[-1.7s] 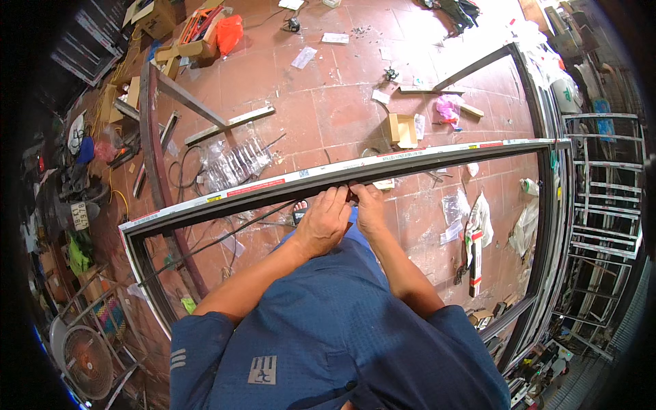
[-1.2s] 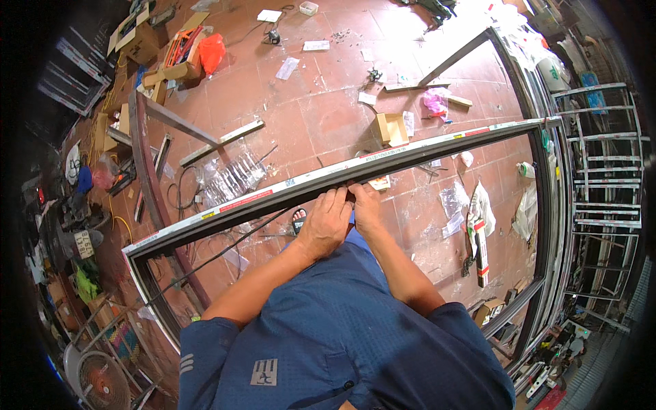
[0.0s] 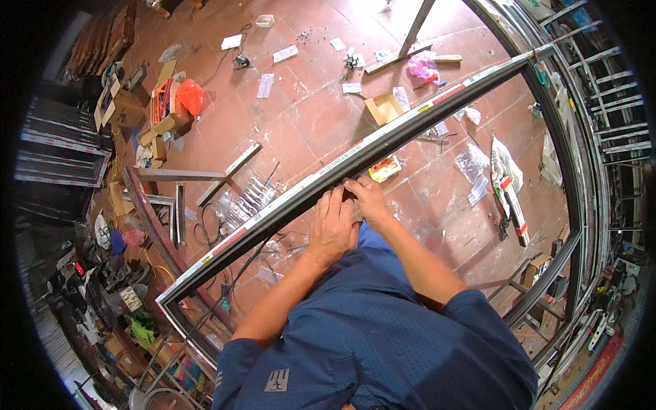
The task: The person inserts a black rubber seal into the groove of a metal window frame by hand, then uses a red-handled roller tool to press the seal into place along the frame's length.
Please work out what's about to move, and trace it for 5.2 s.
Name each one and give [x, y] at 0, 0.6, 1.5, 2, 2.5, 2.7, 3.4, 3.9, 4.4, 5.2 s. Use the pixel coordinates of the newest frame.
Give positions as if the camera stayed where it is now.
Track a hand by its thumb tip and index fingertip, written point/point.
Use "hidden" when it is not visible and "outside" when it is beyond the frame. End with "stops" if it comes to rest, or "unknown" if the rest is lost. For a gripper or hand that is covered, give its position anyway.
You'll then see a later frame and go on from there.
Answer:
black rubber seal strip: [308, 208] [313, 202] [330, 191] [334, 186] [354, 173] [353, 173] [376, 162] [378, 162] [386, 155] [391, 151]
left hand: [356, 222]/[350, 199] [362, 212]/[354, 192] [378, 200]/[370, 177] [387, 196]/[380, 171] [397, 190]/[393, 166] [399, 188]/[396, 165] [417, 182]/[411, 158] [420, 177]/[413, 154] [427, 173]/[419, 148] [435, 165]/[431, 140]
right hand: [344, 185]/[342, 188] [344, 189]/[341, 188] [358, 179]/[352, 177] [366, 172]/[359, 170] [381, 155]/[376, 164] [384, 153]/[381, 160] [400, 147]/[395, 157] [398, 149]/[393, 155] [407, 140]/[401, 150] [409, 150]/[405, 144]

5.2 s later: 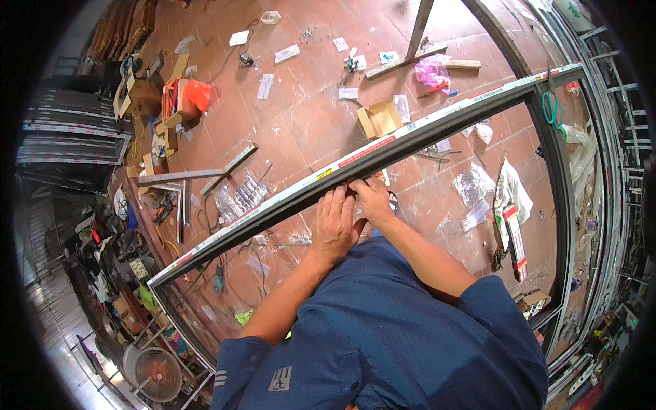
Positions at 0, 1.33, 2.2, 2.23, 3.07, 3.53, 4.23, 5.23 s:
black rubber seal strip: [318, 199] [336, 187] [354, 183] [355, 182] [374, 170] [382, 167] [394, 160] [409, 151]
left hand: [362, 219]/[354, 196] [381, 209]/[379, 183] [398, 203]/[397, 177] [399, 203]/[398, 176] [414, 195]/[414, 166] [421, 192]/[418, 165] [435, 183]/[431, 154] [443, 177]/[444, 151]
right hand: [349, 193]/[346, 186] [373, 170]/[368, 175] [389, 163]/[382, 166] [390, 163]/[382, 166] [408, 154]/[401, 156] [411, 152]/[402, 156] [421, 146]/[413, 151] [436, 139]/[430, 146]

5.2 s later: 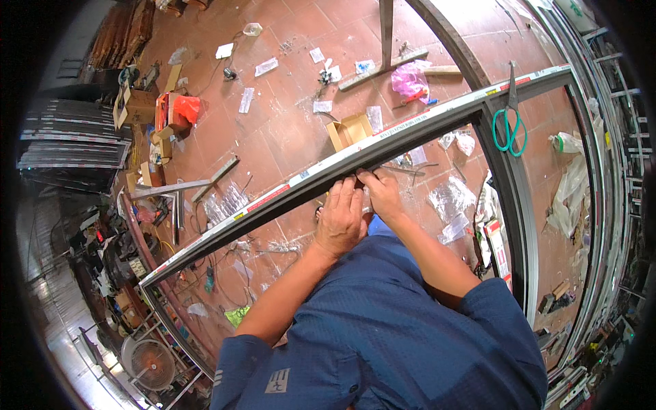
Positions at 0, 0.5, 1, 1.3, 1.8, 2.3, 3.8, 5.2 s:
black rubber seal strip: [328, 188] [335, 183] [344, 181] [346, 174] [356, 172] [406, 145] [385, 161] [341, 182]
left hand: [363, 213]/[361, 188] [372, 208]/[369, 182] [379, 208]/[380, 182] [382, 202]/[382, 181] [391, 204]/[395, 177] [401, 205]/[404, 169] [342, 205]/[338, 178] [336, 212]/[328, 187]
right hand: [361, 173]/[359, 178] [367, 170]/[363, 173] [374, 164]/[369, 170] [382, 159]/[378, 161] [390, 156]/[383, 157] [422, 136]/[412, 139] [479, 112]/[465, 109] [353, 174]/[347, 177]

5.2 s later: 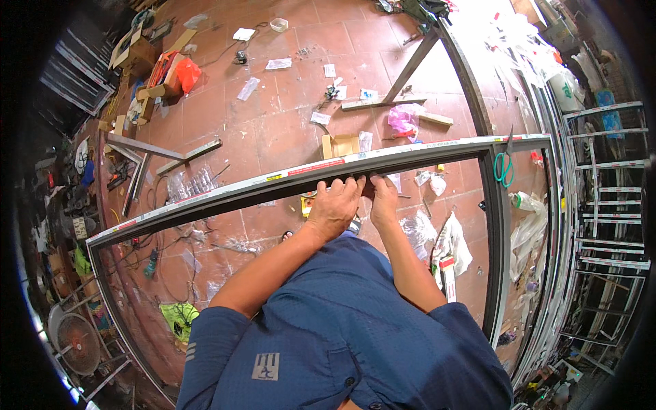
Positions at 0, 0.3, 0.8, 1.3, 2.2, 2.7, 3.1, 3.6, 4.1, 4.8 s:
black rubber seal strip: [366, 178] [364, 176] [365, 178] [366, 177] [367, 183] [373, 182] [366, 176] [365, 175] [382, 180] [403, 188]
left hand: [357, 204]/[360, 177] [362, 203]/[364, 174] [360, 202]/[367, 175] [359, 204]/[364, 175] [355, 205]/[365, 175] [355, 207]/[363, 176] [371, 203]/[375, 175] [377, 209]/[380, 192] [380, 209]/[382, 188] [388, 202]/[399, 172]
right hand: [375, 175]/[367, 177] [374, 176]/[367, 179] [379, 172]/[373, 173] [384, 170]/[376, 172] [395, 168]/[388, 168] [412, 165]/[406, 163] [381, 171]/[374, 174] [383, 172]/[375, 175] [432, 159]/[425, 156] [475, 152]/[464, 143]

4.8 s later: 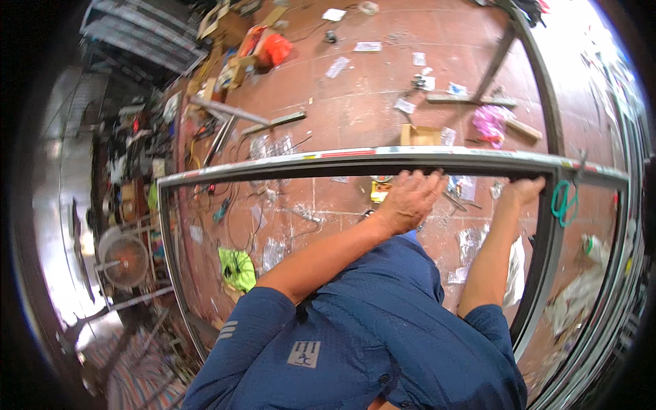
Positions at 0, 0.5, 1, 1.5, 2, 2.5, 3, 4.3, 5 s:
black rubber seal strip: [461, 195] [412, 183] [296, 184] [255, 180] [297, 166] stops
left hand: [429, 205]/[444, 176] [349, 199]/[352, 176] [258, 200]/[256, 183] [248, 200]/[242, 183] [247, 182]/[251, 153] [244, 181]/[247, 153] [240, 179]/[241, 150] [398, 153]/[380, 140] [392, 157]/[377, 145]
right hand: [543, 173]/[535, 160] [471, 172]/[462, 163] [338, 177]/[333, 183] [364, 241]/[365, 245] [355, 296]/[358, 299] [367, 282]/[367, 285] [406, 284]/[399, 286] [557, 286]/[543, 297] [557, 283]/[544, 292]

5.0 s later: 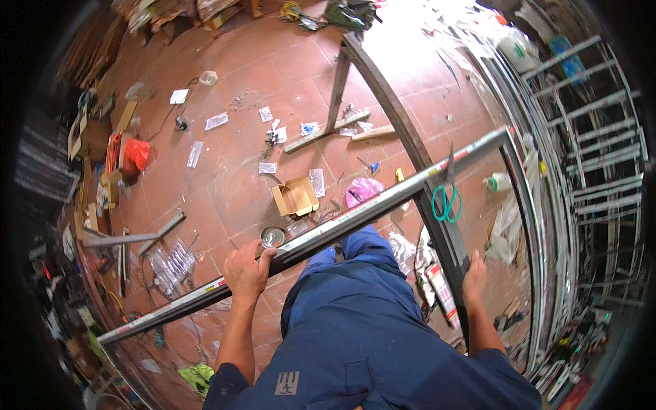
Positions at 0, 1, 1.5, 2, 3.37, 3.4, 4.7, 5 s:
black rubber seal strip: [323, 247] hidden hidden hidden [276, 264] [278, 264] [290, 253] [289, 248]
red-handled roller tool: hidden [354, 277] [347, 275] [333, 292] [249, 286] [252, 284] [280, 286] [282, 282]
left hand: [275, 251]/[258, 244] [216, 254]/[212, 234] unknown
right hand: [477, 254]/[470, 264] [362, 294]/[362, 297] [340, 276]/[344, 276] [336, 286]/[341, 283] [264, 269]/[263, 264] [264, 269]/[264, 266] [261, 267]/[268, 260] [259, 265]/[265, 258]

